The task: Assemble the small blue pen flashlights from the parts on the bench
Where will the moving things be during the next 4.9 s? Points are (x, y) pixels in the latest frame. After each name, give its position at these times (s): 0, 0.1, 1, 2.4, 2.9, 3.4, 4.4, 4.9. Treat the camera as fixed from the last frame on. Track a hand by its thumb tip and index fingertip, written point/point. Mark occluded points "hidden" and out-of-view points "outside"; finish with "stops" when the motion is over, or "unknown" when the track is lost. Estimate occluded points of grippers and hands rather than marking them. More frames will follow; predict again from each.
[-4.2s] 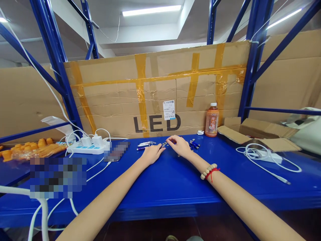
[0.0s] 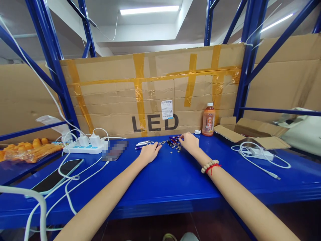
right hand: (179, 139)/(181, 140) (181, 141)/(183, 141) (181, 142)/(178, 138) (172, 138)/(172, 137) (163, 142)/(162, 137) (163, 142)/(162, 140) stops

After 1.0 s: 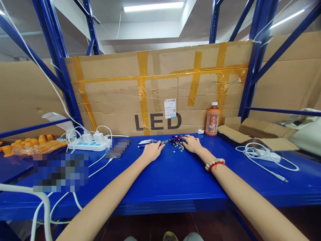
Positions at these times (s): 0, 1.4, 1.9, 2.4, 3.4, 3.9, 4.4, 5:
left hand: (164, 144)/(161, 146) (165, 144)/(162, 146) (165, 145)/(163, 146) (165, 144)/(163, 145) (165, 145)/(164, 146) (165, 145)/(164, 146) (164, 144)/(164, 143) (164, 143)/(166, 142)
right hand: (184, 141)/(181, 138) (175, 137)/(175, 136) (166, 141)/(165, 136) (166, 141)/(165, 138) (166, 143)/(164, 140) (165, 141)/(163, 139) (166, 141)/(163, 139) (166, 144)/(165, 141)

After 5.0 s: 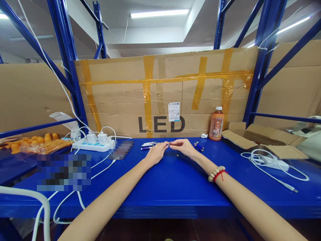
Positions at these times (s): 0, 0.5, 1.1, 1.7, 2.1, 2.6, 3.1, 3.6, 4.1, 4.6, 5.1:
right hand: (170, 147)/(168, 144) (172, 150)/(172, 148) (170, 149)/(171, 150) (170, 147)/(169, 146) (171, 146)/(171, 149) (175, 152)/(173, 152) (179, 149)/(179, 141) (183, 147)/(182, 144) (197, 144)/(193, 143) (190, 145)/(192, 147) (187, 146)/(188, 144)

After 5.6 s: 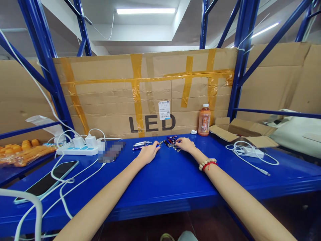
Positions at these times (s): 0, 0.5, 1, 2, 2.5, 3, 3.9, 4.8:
blue pen flashlight barrel: hidden hidden hidden (150, 141) (150, 142) (152, 144) (156, 144) (156, 143)
left hand: (160, 147)/(159, 145) (160, 147)/(159, 145) (160, 147)/(159, 145) (156, 139)/(154, 144) (156, 139)/(153, 146) (157, 140)/(153, 148) (157, 142)/(159, 147) (159, 141)/(159, 145)
right hand: (177, 143)/(176, 142) (182, 143)/(179, 141) (181, 145)/(180, 142) (160, 142)/(157, 141) (156, 148)/(154, 146) (157, 149)/(157, 149) (159, 151)/(158, 148) (160, 143)/(158, 142)

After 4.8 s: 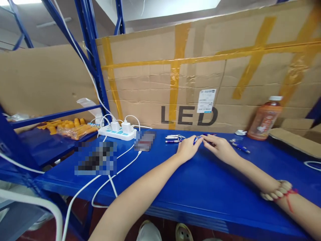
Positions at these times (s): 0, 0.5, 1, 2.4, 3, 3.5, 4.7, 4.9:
blue pen flashlight barrel: (197, 139) (198, 142) (197, 141) (190, 145) hidden hidden hidden hidden
dark blue pen flashlight barrel with silver tip: hidden hidden hidden hidden hidden (212, 142) (215, 140) (209, 135)
left hand: (202, 138)/(199, 142) (203, 141)/(202, 145) (202, 141)/(200, 146) (191, 143)/(188, 144) (186, 142)/(185, 139) (184, 143)/(187, 139) (198, 145)/(201, 143) (202, 144)/(200, 136)
right hand: (204, 141)/(198, 138) (207, 137)/(198, 133) (205, 138)/(196, 135) (198, 152)/(194, 147) (200, 151)/(195, 147) (211, 147)/(210, 140) (217, 144)/(212, 139) (211, 139)/(206, 133)

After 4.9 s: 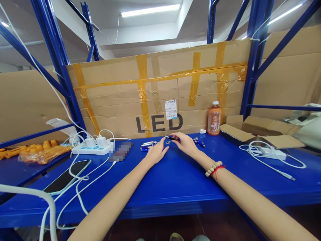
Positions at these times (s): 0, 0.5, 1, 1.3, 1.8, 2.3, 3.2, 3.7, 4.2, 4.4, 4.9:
dark blue pen flashlight barrel with silver tip: (172, 138) (165, 143) (166, 147) (166, 147) (165, 147) (165, 148) (165, 147) (166, 147) stops
left hand: (168, 146)/(166, 140) (167, 144)/(167, 144) (169, 147)/(166, 148) (169, 147)/(166, 148) (169, 147)/(166, 149) (169, 147)/(166, 149) (169, 147)/(166, 149) (170, 147)/(166, 149) (170, 147)/(166, 149) (170, 147)/(167, 149) (172, 149)/(168, 152)
right hand: (174, 141)/(170, 136) (173, 138)/(171, 134) (180, 142)/(185, 148) (181, 141)/(183, 145) (188, 140)/(192, 142) (180, 147)/(186, 148) (185, 146)/(184, 145) (184, 148)/(185, 147) (181, 145)/(185, 146) (178, 149)/(183, 148) (181, 149)/(183, 149)

